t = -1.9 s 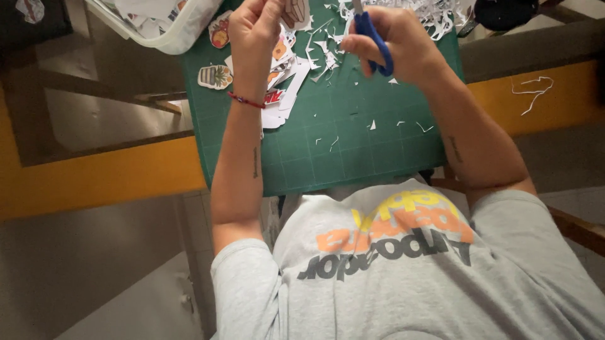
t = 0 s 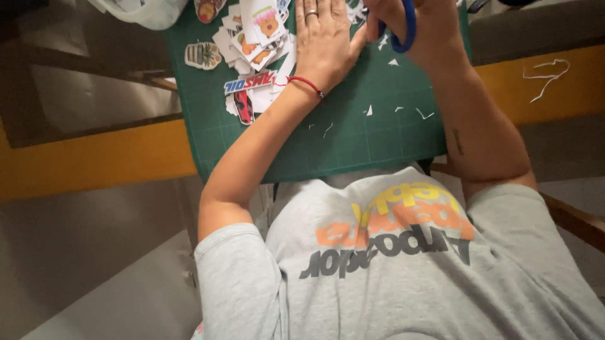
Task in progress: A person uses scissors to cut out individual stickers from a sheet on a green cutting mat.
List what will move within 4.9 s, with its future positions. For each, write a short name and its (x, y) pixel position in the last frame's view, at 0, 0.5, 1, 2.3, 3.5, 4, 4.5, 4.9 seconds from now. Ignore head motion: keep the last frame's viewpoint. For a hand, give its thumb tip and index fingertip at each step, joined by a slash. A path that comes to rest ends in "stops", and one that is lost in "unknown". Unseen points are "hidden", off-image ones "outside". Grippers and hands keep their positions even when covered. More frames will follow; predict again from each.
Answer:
blue-handled scissors: (402, 19) (403, 20) (406, 19) (403, 19) (359, 18) (347, 31) stops
long red and black PRO MOTO sticker: hidden hidden hidden hidden (288, 18) outside (300, 14) (303, 9)
small bunch of white paper scraps: (357, 13) (354, 16) hidden (342, 33) (342, 33) hidden hidden hidden
left hand: (370, 23)/outside (369, 22)/outside (403, 19)/outside (300, 59)/(287, 55) (285, 8)/(291, 17) outside/(300, 7) outside/(303, 10) outside/(304, 11)
right hand: (368, 5)/(371, 1) (369, 5)/outside (377, 3)/outside outside/(371, 16) (333, 29)/(339, 27) (325, 49)/(336, 49) (325, 54)/(334, 50) (324, 58)/(334, 53)

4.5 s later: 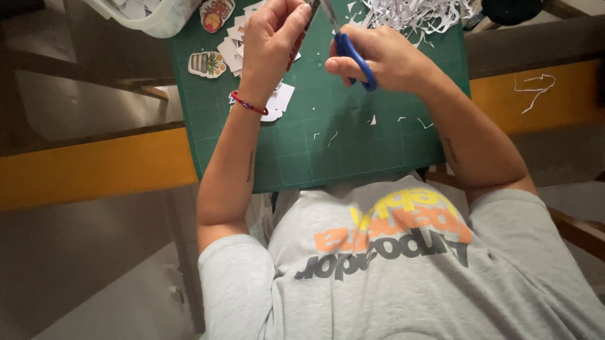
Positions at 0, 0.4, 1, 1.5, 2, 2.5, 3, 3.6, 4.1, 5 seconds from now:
blue-handled scissors: (346, 47) (345, 48) (347, 49) (347, 51) (342, 50) (341, 50) (341, 48) (341, 46) (346, 43) (392, 2)
long red and black PRO MOTO sticker: (304, 28) (308, 23) (310, 19) (313, 15) (316, 12) (316, 15) (316, 21) (316, 23) (318, 26) (330, 13)
left hand: (306, 9)/(307, 25) (311, 9)/(309, 26) (310, 11)/(308, 25) (305, 7)/(310, 21) (307, 8)/(315, 19) (312, 10)/(319, 21) (315, 12)/(321, 23) (316, 14)/(323, 22) (319, 15)/(325, 25) (314, 24)/outside
right hand: (327, 66)/(336, 63) (326, 70)/(336, 65) (330, 74)/(338, 67) (330, 75)/(340, 70) (327, 76)/(334, 68) (324, 72)/(332, 66) (322, 72)/(332, 64) (323, 71)/(332, 63) (325, 65)/(338, 62) (366, 12)/(369, 14)

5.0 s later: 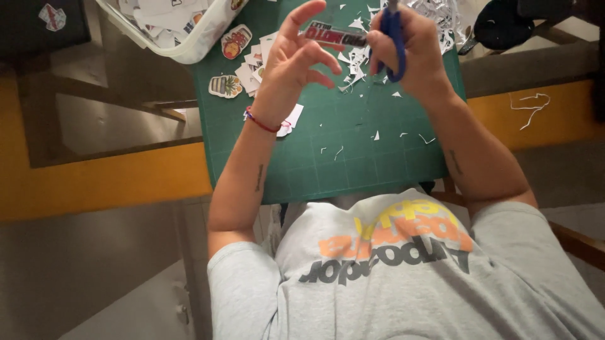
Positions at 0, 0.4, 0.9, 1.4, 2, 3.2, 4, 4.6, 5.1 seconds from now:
blue-handled scissors: (392, 26) (375, 45) (349, 67) stops
long red and black PRO MOTO sticker: (336, 37) (330, 26) (319, 27) (319, 28) (318, 29) (316, 26) (314, 24) (316, 24) (320, 26)
left hand: (320, 46)/(322, 9) (337, 46)/(346, 49) (311, 31)/(317, 38) (311, 30)/(315, 37) (313, 32)/(317, 41) (316, 33)/(320, 40) (316, 34)/(319, 46) (321, 37)/(325, 47) (324, 39)/(325, 50)
right hand: (369, 35)/(371, 37) (351, 52)/(354, 50) (332, 92)/(336, 76) (333, 97)/(338, 81) (333, 99)/(334, 81) (333, 99)/(333, 82) (332, 101)/(340, 89) (329, 96)/(337, 84) (330, 96)/(340, 83)

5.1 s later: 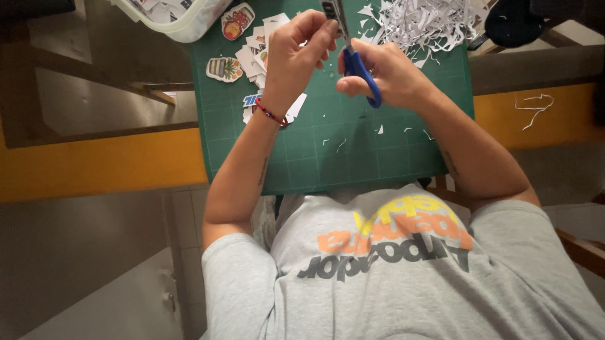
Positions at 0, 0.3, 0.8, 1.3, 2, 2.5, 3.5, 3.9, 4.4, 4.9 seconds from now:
long red and black PRO MOTO sticker: (330, 11) (330, 12) (334, 14) (339, 17) (329, 27) (329, 25) (337, 30) (338, 31) (341, 30) (351, 34)
right hand: (335, 87)/(345, 74) (335, 89)/(344, 74) (337, 86)/(345, 70) (340, 85)/(350, 71) (339, 98)/(343, 80) (336, 100)/(344, 81) (335, 92)/(345, 75) (335, 91)/(345, 74) (341, 91)/(354, 77) (341, 90)/(342, 78)

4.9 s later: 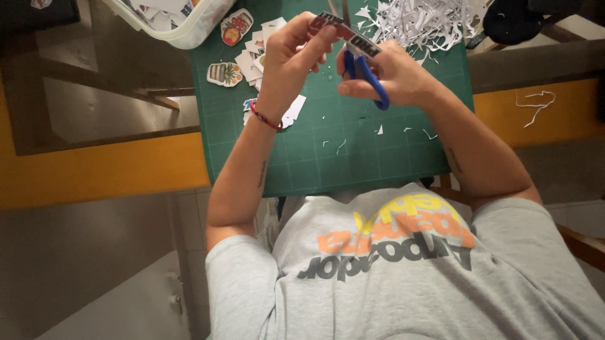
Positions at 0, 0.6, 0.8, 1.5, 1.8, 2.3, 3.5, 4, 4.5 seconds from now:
long red and black PRO MOTO sticker: (348, 35) (352, 30) (353, 29) (357, 23) (351, 30) (339, 40) (344, 41) (353, 29) (342, 29)
left hand: (330, 33)/(334, 41) (339, 36)/(342, 47) (340, 37)/(344, 43) (339, 35)/(342, 45) (327, 28)/(337, 27) (319, 22)/(325, 25) (326, 25)/(331, 31) (333, 30)/(336, 37) (321, 21)/(327, 21)
right hand: (339, 91)/(341, 79) (340, 86)/(347, 78) (339, 84)/(344, 75) (338, 77)/(343, 72) (337, 79)/(342, 76) (332, 89)/(335, 79) (331, 91)/(333, 73) (336, 79)/(339, 70) (335, 84)/(342, 81)

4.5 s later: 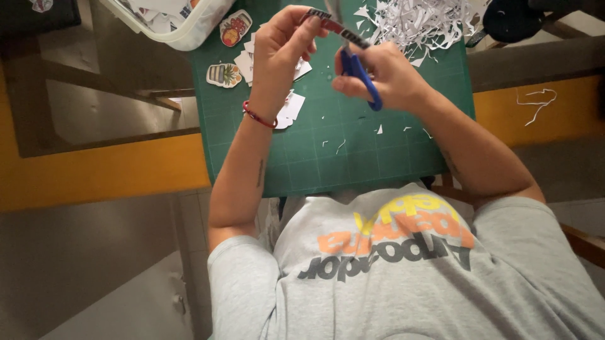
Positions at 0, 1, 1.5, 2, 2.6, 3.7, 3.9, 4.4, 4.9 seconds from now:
blue-handled scissors: (350, 59) (345, 69) (344, 70) (344, 69) stops
long red and black PRO MOTO sticker: (338, 29) (323, 49) (323, 51) (323, 50) (325, 47) (325, 45) (325, 45) (326, 48) (329, 50)
left hand: (317, 22)/(323, 21) (312, 29)/(310, 35) (313, 31)/(312, 36) (313, 31)/(312, 34) (314, 29)/(315, 32) (317, 24)/(306, 46) (317, 24)/(311, 44) (320, 29)/(322, 44) (323, 32)/(328, 45)
right hand: (333, 85)/(340, 81) (330, 99)/(343, 86) (330, 98)/(339, 87) (329, 97)/(337, 88) (330, 96)/(340, 88) (326, 93)/(337, 88) stops

